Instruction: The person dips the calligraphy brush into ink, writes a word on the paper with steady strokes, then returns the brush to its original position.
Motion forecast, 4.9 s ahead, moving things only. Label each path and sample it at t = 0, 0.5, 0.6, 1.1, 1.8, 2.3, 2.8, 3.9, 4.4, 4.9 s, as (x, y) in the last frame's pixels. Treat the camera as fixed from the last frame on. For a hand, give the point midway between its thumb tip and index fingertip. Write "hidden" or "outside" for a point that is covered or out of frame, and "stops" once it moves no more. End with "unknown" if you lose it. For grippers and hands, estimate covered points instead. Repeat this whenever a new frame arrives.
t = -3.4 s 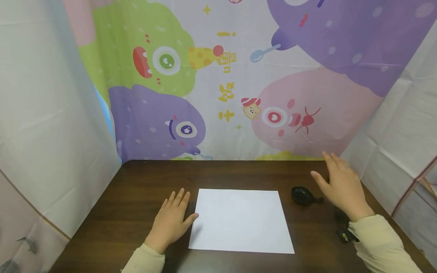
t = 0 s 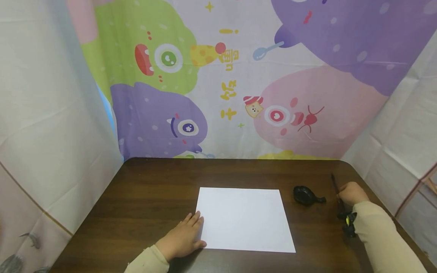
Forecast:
black calligraphy brush: (339, 199) (340, 191) (340, 189) (341, 180) (338, 160) (337, 158) (331, 164) (334, 171) (332, 168) (330, 166)

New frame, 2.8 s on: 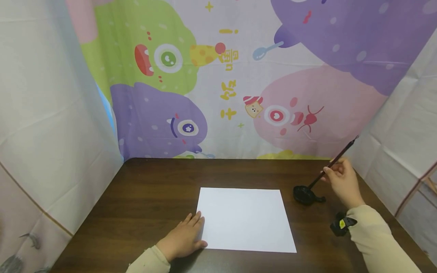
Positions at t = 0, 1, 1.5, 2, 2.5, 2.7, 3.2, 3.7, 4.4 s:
black calligraphy brush: (331, 164) (334, 170) (332, 168) (329, 165) (335, 158) (335, 156) (317, 149) (291, 147) (252, 158)
right hand: (318, 164) (322, 169) (322, 165) (322, 162) (324, 156) (323, 154) (306, 149) (280, 151) (245, 158)

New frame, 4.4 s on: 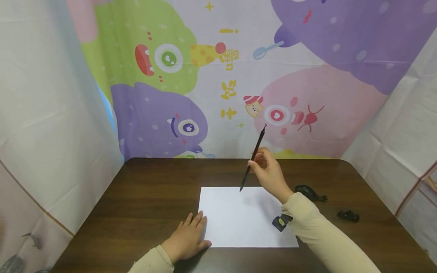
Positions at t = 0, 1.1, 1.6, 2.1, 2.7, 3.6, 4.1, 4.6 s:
black calligraphy brush: (253, 158) (225, 163) (220, 166) (217, 170) (214, 174) stops
right hand: (246, 158) (220, 162) (216, 164) (214, 169) (212, 173) stops

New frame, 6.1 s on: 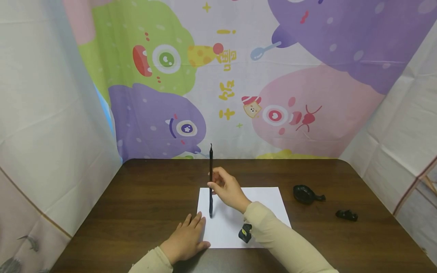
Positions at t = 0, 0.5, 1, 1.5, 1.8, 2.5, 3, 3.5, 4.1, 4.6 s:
black calligraphy brush: (211, 180) (212, 180) (216, 172) (219, 170) (219, 171) (217, 174) (217, 175) (216, 176) stops
right hand: (207, 178) (208, 177) (211, 171) (215, 170) (215, 171) (214, 173) (213, 174) stops

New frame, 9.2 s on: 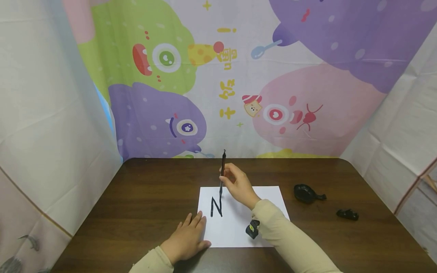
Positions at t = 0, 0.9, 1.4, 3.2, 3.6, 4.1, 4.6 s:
black calligraphy brush: (223, 174) (229, 172) (229, 173) (229, 177) (230, 178) stops
right hand: (218, 173) (224, 171) (224, 172) (224, 175) (225, 176) (224, 177) (227, 175)

